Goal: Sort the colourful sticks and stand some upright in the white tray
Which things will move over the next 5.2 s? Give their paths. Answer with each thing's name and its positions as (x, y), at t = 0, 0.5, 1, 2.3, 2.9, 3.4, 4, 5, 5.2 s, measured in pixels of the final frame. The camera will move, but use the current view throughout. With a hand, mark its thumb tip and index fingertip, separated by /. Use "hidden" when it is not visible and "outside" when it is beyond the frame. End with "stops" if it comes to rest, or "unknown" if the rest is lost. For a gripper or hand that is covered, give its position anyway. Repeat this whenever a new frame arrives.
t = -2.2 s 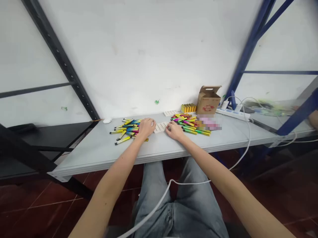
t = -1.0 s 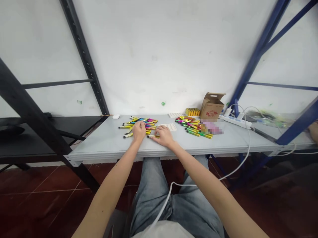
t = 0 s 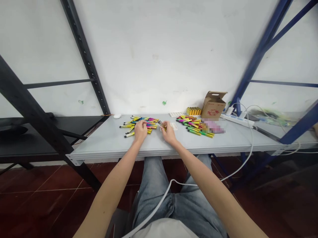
yellow and white stick with black tip: (162, 125) (173, 121) (182, 124) (183, 125) (183, 125) (182, 126) (184, 122) (164, 122) (163, 122)
left hand: (143, 124)/(147, 124) (160, 128)/(162, 127) (163, 132)/(167, 130) (163, 131)/(167, 131) (163, 131)/(167, 131) (164, 131)/(166, 131) (165, 132)/(166, 132) stops
right hand: (161, 127)/(162, 124) (171, 120)/(173, 119) (184, 117)/(180, 124) (182, 121)/(181, 126) (182, 121)/(181, 126) (183, 118)/(180, 125) (180, 120)/(179, 120) (163, 120)/(162, 121) (162, 120)/(161, 121)

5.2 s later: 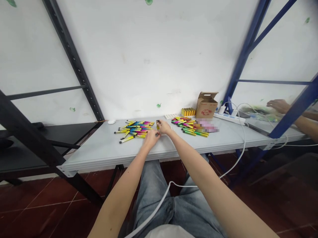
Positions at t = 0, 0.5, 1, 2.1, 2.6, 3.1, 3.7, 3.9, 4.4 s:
yellow and white stick with black tip: hidden hidden hidden (156, 133) (167, 125) (174, 124) (175, 126) stops
left hand: (159, 135)/(160, 135) (158, 133)/(160, 133) (158, 133)/(161, 128) (142, 128)/(145, 128) (154, 136)/(157, 132) (148, 133)/(152, 131) (161, 135)/(160, 130) stops
right hand: (158, 123)/(157, 124) (165, 128)/(163, 125) (165, 133)/(163, 131) (157, 137)/(156, 134) (166, 126)/(165, 124) (176, 118)/(171, 123) (177, 120)/(176, 126) stops

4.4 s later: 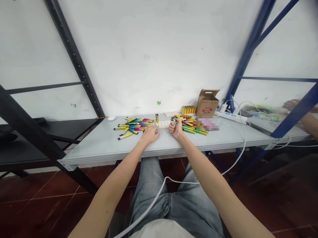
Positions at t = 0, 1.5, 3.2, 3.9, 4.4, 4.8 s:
yellow and white stick with black tip: (174, 125) (173, 125) (173, 120) (161, 121) stops
right hand: (176, 118)/(175, 124) (173, 120)/(172, 125) (172, 114)/(169, 116) (161, 120)/(161, 120) stops

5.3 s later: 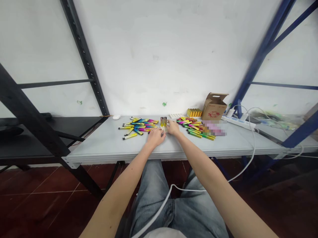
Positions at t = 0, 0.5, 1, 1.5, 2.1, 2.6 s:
yellow and white stick with black tip: (130, 136) (130, 136) (130, 136) (131, 133) (142, 127) (165, 127)
left hand: (165, 133)/(164, 134) (163, 134)/(165, 131) (161, 132)/(162, 130) (135, 134)/(135, 132) (145, 126)/(147, 123) (167, 127)/(161, 117)
right hand: (167, 125)/(166, 121) (170, 131)/(167, 129) (169, 132)/(167, 127) (170, 132)/(167, 127) (170, 130)/(168, 125) (170, 129)/(168, 127)

